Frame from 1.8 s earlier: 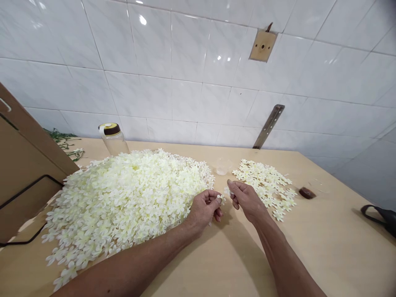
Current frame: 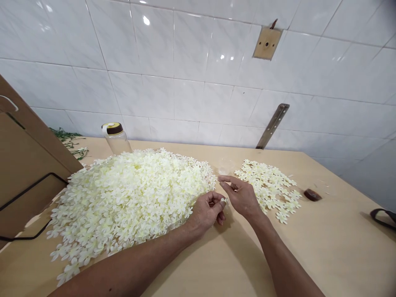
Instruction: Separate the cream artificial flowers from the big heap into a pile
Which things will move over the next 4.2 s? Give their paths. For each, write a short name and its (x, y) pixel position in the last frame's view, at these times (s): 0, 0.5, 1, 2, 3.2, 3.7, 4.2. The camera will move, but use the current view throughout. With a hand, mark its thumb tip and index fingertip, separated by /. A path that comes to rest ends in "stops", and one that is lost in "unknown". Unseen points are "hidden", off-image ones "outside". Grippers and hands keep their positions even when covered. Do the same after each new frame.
cream artificial flower: (223, 201) (218, 195) (225, 189) (225, 186) stops
left hand: (229, 201)/(225, 201) (220, 193)/(218, 192) (229, 207)/(230, 202) (243, 246)/(241, 248) (241, 241)/(240, 247) stops
right hand: (222, 183)/(218, 179) (221, 191)/(223, 200) (224, 189)/(229, 197) (227, 185)/(229, 194) (224, 188)/(227, 196) (224, 188)/(226, 196) (225, 187)/(228, 192)

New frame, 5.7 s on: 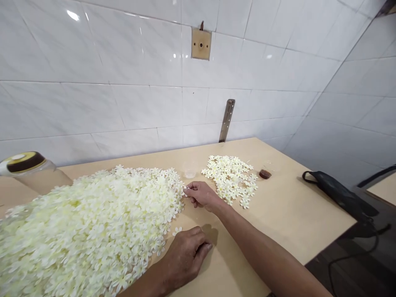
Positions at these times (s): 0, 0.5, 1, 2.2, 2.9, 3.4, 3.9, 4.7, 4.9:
cream artificial flower: (185, 191) (184, 197) (185, 196) (184, 192) (182, 200) (181, 198) (181, 202) stops
left hand: (208, 245)/(211, 252) (208, 242)/(211, 247) (207, 243)/(211, 249) (185, 199)/(182, 196) (181, 197)/(180, 203) stops
right hand: (182, 191)/(187, 194) (183, 200)/(186, 201) (183, 200)/(184, 200) (186, 189)/(187, 197) (183, 193)/(188, 205) (180, 199)/(184, 204) (180, 200)/(186, 209) (181, 194)/(188, 207) (181, 193)/(189, 206)

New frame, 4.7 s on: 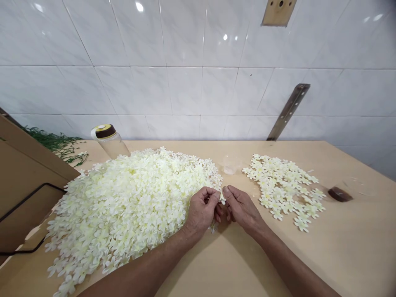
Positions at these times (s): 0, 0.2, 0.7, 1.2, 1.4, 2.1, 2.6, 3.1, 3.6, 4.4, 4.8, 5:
cream artificial flower: (222, 198) (222, 197) (221, 194) (221, 196) (221, 195) (221, 198) (220, 202) (219, 204) (219, 204) (219, 208) (217, 207) (216, 206)
right hand: (222, 189)/(228, 204) (223, 187)/(229, 204) (224, 186)/(230, 201) (224, 188)/(225, 200) (224, 189)/(225, 201) (230, 185)/(232, 194) (230, 184)/(233, 199) (226, 187)/(230, 204) (228, 185)/(230, 196) (231, 183)/(240, 199) (229, 183)/(228, 191) (231, 182)/(223, 189)

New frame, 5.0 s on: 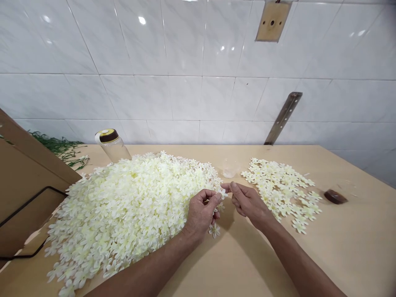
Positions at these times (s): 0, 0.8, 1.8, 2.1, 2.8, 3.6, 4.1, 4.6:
cream artificial flower: (217, 209) (217, 205) (218, 195) (220, 195) (219, 194) (222, 199) stops
left hand: (223, 195)/(218, 198) (218, 202)/(217, 191) (218, 197)/(223, 189) (218, 194)/(218, 193) (218, 190)/(216, 199) (221, 191)/(221, 203) (224, 195)/(221, 198) (220, 194)/(218, 201)
right hand: (231, 185)/(223, 192) (228, 186)/(232, 200) (221, 194)/(222, 204) (222, 194)/(225, 206) (221, 193)/(221, 203) (223, 193)/(229, 209) (225, 189)/(231, 207) (224, 192)/(227, 203)

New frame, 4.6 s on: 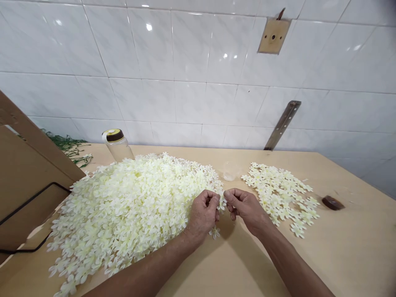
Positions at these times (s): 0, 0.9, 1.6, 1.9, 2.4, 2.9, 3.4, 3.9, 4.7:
cream artificial flower: (222, 202) (221, 203) (222, 204) (219, 202) (223, 204) (220, 202) (216, 197) (220, 202) (219, 201)
left hand: (220, 195)/(218, 202) (220, 195)/(218, 201) (221, 196)/(220, 202) (217, 194)/(216, 200) (222, 196)/(221, 203) (218, 195)/(217, 200) (214, 189)/(212, 195) (218, 194)/(218, 201) (218, 193)/(216, 198)

